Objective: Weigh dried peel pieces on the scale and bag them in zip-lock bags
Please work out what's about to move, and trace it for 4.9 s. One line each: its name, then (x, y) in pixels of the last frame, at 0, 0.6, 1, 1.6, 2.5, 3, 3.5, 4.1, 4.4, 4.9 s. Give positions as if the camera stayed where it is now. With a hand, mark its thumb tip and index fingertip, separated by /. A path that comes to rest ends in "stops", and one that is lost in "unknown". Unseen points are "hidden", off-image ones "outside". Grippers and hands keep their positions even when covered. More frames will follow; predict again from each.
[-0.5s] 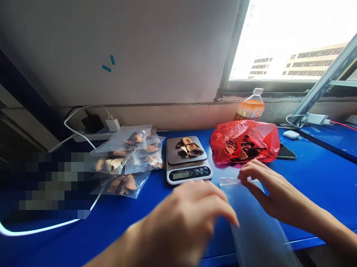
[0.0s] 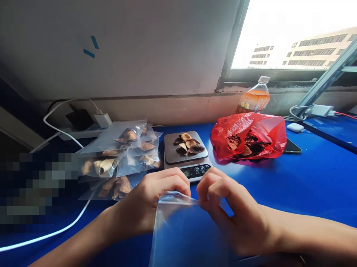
clear zip-lock bag: (187, 236) (209, 246) (173, 234) (161, 202) (144, 240) (145, 228) (145, 224) (144, 215) (157, 201) (181, 217)
brown dried peel piece: (194, 146) (194, 146) (194, 146) (194, 146) (178, 186) hidden hidden hidden (152, 221) (180, 254)
tan dried peel piece: (185, 137) (185, 137) (185, 137) (185, 137) (185, 137) (184, 138) (171, 173) hidden hidden hidden
dark dried peel piece: (178, 142) (178, 142) (178, 142) (178, 142) (178, 142) (178, 142) (178, 142) (166, 169) hidden hidden
left hand: (188, 204)/(186, 207) (182, 231)/(177, 239) (176, 178)/(178, 164) (179, 184)/(169, 143) (185, 190)/(178, 147) (180, 182)/(173, 147) (180, 180)/(168, 139) (182, 175)/(158, 134) (163, 155)/(156, 139) (168, 165)/(165, 170)
right hand: (210, 202)/(217, 216) (210, 202)/(205, 201) (201, 196)/(206, 203) (200, 147)/(198, 136) (183, 164)/(181, 163) (185, 149)/(182, 150) (185, 135)/(182, 131) (171, 168)/(167, 156) (189, 162)/(193, 169) (203, 162)/(202, 152)

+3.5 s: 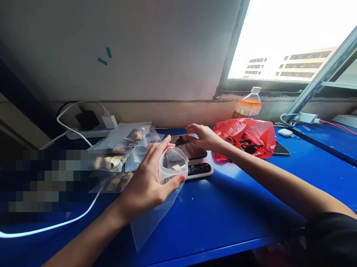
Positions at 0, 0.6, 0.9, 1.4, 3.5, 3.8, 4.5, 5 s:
clear zip-lock bag: (157, 204) (157, 198) (167, 186) (187, 199) (129, 142) (135, 130) stops
brown dried peel piece: hidden hidden (159, 207) (185, 231) hidden hidden hidden hidden
dark dried peel piece: (180, 141) (174, 161) hidden hidden hidden hidden hidden hidden
left hand: (184, 173)/(173, 138) (185, 169)/(164, 134) (170, 150)/(162, 138) (174, 159)/(170, 164) (145, 128)/(141, 124) (161, 141)/(155, 121) (183, 196)/(196, 204) (157, 163)/(170, 159)
right hand: (187, 136)/(184, 133) (178, 160)/(173, 151) (192, 157)/(195, 163) (204, 158)/(203, 150) (241, 143)/(240, 146) (248, 131)/(239, 129) (251, 146)/(245, 147) (238, 141)/(236, 140)

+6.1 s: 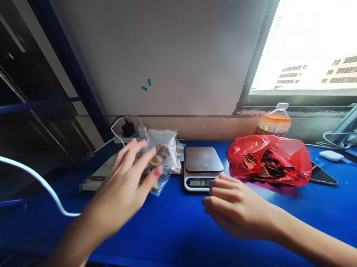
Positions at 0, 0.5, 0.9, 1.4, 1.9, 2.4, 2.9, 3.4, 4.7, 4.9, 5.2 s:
clear zip-lock bag: (162, 150) (162, 150) (162, 150) (162, 150) (162, 150) (164, 150) (167, 155) (169, 183) (188, 221) (185, 229) (185, 232)
left hand: (158, 165)/(154, 147) (94, 188)/(70, 175) (105, 172)/(77, 164) (100, 166)/(79, 158) (147, 176)/(147, 165) (155, 145)/(147, 132) (158, 149)/(151, 135) (169, 156)/(176, 145) (204, 194)/(210, 190) (209, 199)/(210, 201) (210, 202)/(211, 203)
right hand: (210, 205)/(212, 212) (210, 207)/(207, 210) (210, 207)/(206, 209) (211, 199)/(207, 199) (217, 182)/(214, 183) (218, 184)/(214, 184) (215, 184)/(210, 181) (222, 176)/(217, 166) (209, 199)/(210, 198) (207, 209)/(208, 198) (206, 211)/(208, 201)

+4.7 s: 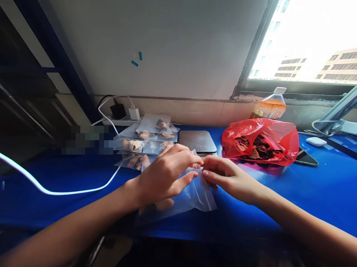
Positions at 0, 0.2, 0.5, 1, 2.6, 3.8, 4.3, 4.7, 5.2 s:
clear zip-lock bag: (176, 197) (173, 204) (173, 207) (171, 214) (168, 152) hidden hidden hidden hidden
empty clear zip-lock bag: hidden hidden hidden hidden hidden hidden (256, 127) (266, 115) (210, 141)
left hand: (194, 171)/(200, 168) (198, 176)/(199, 178) (199, 179)/(200, 180) (195, 181)/(195, 185) (138, 113)/(135, 130) (181, 160)/(179, 162) (183, 163)/(185, 164) (184, 167)/(185, 168) (185, 144)/(183, 133)
right hand: (198, 175)/(199, 176) (195, 184)/(197, 176) (194, 185)/(197, 178) (199, 187)/(198, 172) (218, 156)/(214, 147) unknown

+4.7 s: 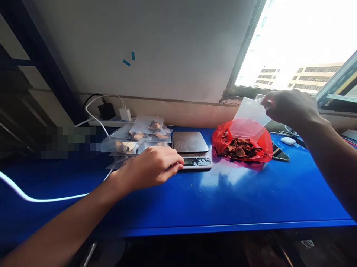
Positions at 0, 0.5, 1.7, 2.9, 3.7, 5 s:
empty clear zip-lock bag: (250, 119) (204, 142) (203, 130) (197, 206) (196, 192) (188, 201)
left hand: (181, 167)/(181, 168) (183, 145)/(179, 134) (179, 141)/(179, 144) (188, 160)/(183, 173) (177, 155)/(174, 174) (175, 159)/(167, 173)
right hand: (269, 102)/(268, 102) (231, 122)/(226, 126) (226, 135)/(227, 137) (209, 163)/(215, 171) (215, 154)/(218, 168) (211, 166)/(209, 169)

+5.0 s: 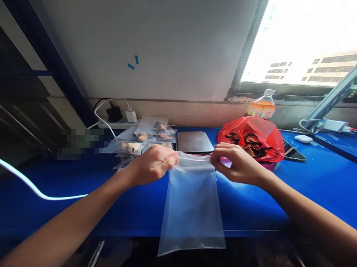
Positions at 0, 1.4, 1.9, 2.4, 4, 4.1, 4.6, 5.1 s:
empty clear zip-lock bag: (192, 202) (217, 227) (199, 211) (197, 199) (247, 194) (246, 185) (244, 175) (244, 175)
zip-lock bag of dried peel: (135, 136) (135, 136) (135, 136) (135, 136) (135, 136) (136, 135) (164, 148) (171, 159)
left hand: (178, 158)/(170, 172) (193, 178)/(186, 187) (178, 165)/(173, 178) (174, 156)/(161, 171) (152, 125)/(148, 124) (156, 128)/(147, 123) (155, 139)/(160, 131) (164, 148)/(166, 148)
right hand: (215, 166)/(214, 168) (200, 177)/(202, 174) (203, 165)/(213, 158) (207, 155)/(215, 152) (247, 192)/(238, 173) (237, 181)/(231, 165) (199, 134)/(196, 134) (195, 147)/(196, 154)

